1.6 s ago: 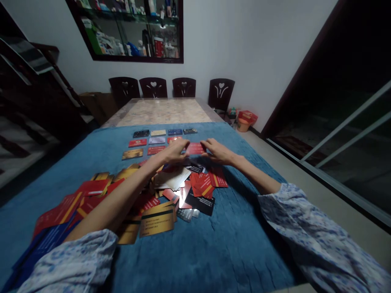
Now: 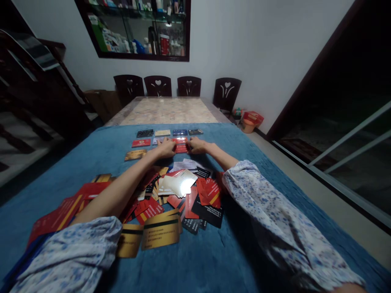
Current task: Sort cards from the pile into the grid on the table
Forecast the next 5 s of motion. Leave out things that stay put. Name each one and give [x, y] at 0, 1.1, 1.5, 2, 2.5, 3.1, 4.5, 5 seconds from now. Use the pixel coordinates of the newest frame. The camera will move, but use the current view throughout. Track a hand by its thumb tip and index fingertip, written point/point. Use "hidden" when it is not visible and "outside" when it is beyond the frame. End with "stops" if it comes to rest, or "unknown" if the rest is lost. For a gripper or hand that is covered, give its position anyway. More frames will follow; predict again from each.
left hand: [173, 154]/[174, 153] [172, 156]/[177, 153] [171, 164]/[180, 158] [171, 185]/[182, 180] [175, 196]/[181, 191] [180, 191]/[177, 191] [173, 181]/[179, 179] [170, 177]/[176, 171]
right hand: [188, 153]/[187, 149] [190, 153]/[187, 144] [194, 157]/[188, 154] [194, 178]/[184, 173] [194, 178]/[184, 179] [190, 180]/[190, 181] [194, 170]/[188, 171] [192, 170]/[186, 166]

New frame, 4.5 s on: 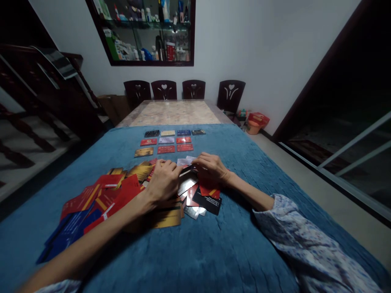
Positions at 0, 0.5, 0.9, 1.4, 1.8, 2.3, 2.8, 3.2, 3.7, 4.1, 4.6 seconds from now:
black card with cream back: [186, 171] [185, 168] [185, 168] [184, 167] [184, 167] [186, 167] [190, 163] [194, 157] [197, 150] [198, 145] [200, 136]
left hand: [177, 174]/[182, 173] [174, 171]/[180, 166] [174, 172]/[179, 164] [175, 176]/[179, 164] [175, 176]/[178, 164] [176, 175]/[179, 165] [181, 170]/[183, 164] [185, 164]/[186, 159] [189, 157]/[190, 152] [192, 150]/[193, 147] [194, 143]/[195, 140]
right hand: [196, 165]/[190, 166] [194, 165]/[189, 161] [195, 173]/[187, 161] [194, 173]/[187, 159] [194, 172]/[186, 160] [195, 173]/[187, 160] [198, 169]/[192, 158] [202, 163]/[196, 154] [204, 157]/[200, 148] [206, 150]/[202, 143] [208, 143]/[203, 137]

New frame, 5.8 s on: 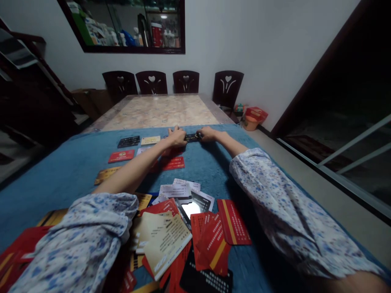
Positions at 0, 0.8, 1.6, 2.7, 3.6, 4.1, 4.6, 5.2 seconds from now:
black card with cream back: [168, 242] [168, 242] [168, 242] [168, 242] [168, 242] [168, 242] [172, 235] [171, 231]
left hand: [185, 142]/[185, 140] [182, 144]/[186, 139] [182, 144]/[187, 136] [169, 166]/[175, 166] [154, 217]/[158, 217] [156, 232]/[158, 236] [162, 239]/[163, 237] [160, 248]/[159, 248]
right hand: [201, 141]/[197, 137] [200, 142]/[196, 139] [201, 141]/[196, 133] [194, 161]/[190, 164] [182, 210]/[178, 208] [186, 238]/[172, 229] [186, 237]/[174, 221] [182, 238]/[177, 223]

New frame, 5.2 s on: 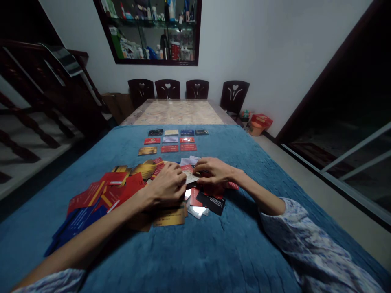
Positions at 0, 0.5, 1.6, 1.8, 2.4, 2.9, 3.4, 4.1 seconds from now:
black card with cream back: [191, 177] [188, 171] [186, 166] [185, 165] [186, 166] [187, 166] [188, 166] [192, 160]
left hand: [184, 183]/[183, 186] [179, 174]/[182, 176] [176, 171]/[181, 162] [176, 171]/[180, 162] [177, 174]/[182, 161] [178, 173]/[181, 161] [178, 173]/[182, 162] [183, 166]/[187, 157]
right hand: [197, 182]/[193, 177] [194, 169]/[192, 172] [196, 172]/[187, 160] [196, 172]/[186, 160] [197, 172]/[187, 159] [198, 172]/[187, 158] [198, 173]/[190, 159] [201, 167]/[195, 154]

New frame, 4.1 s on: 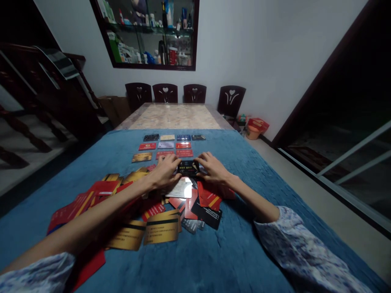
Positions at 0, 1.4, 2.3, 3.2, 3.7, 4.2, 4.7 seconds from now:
black card with cream back: [188, 168] [199, 145] [199, 137] stops
left hand: [179, 174]/[183, 165] [193, 150]/[193, 147] [192, 140]/[194, 137] [192, 141]/[194, 139] [193, 142]/[194, 138] [192, 142]/[194, 139] [190, 140]/[194, 135]
right hand: [197, 174]/[191, 161] [206, 151]/[202, 144] [204, 141]/[202, 135] [206, 140]/[203, 139] [206, 141]/[203, 140] [206, 141]/[202, 139] [208, 141]/[204, 134]

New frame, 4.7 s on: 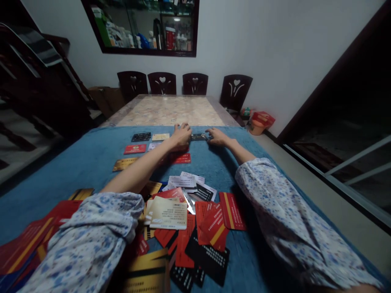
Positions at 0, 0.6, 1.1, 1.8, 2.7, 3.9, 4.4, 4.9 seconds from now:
lavender card: [193, 177] [193, 177] [193, 177] [185, 177] [186, 175] [188, 167] stops
left hand: [187, 141]/[192, 135] [179, 153]/[186, 146] [173, 170]/[183, 166] [171, 184]/[179, 188] [171, 179]/[184, 178] [174, 170]/[181, 170] [173, 172]/[183, 164] [174, 171]/[182, 162]
right hand: [209, 141]/[205, 132] [207, 149]/[203, 149] [203, 165]/[198, 167] [190, 187]/[186, 186] [193, 184]/[189, 180] [200, 166]/[194, 165] [199, 168]/[193, 164] [200, 173]/[191, 161]

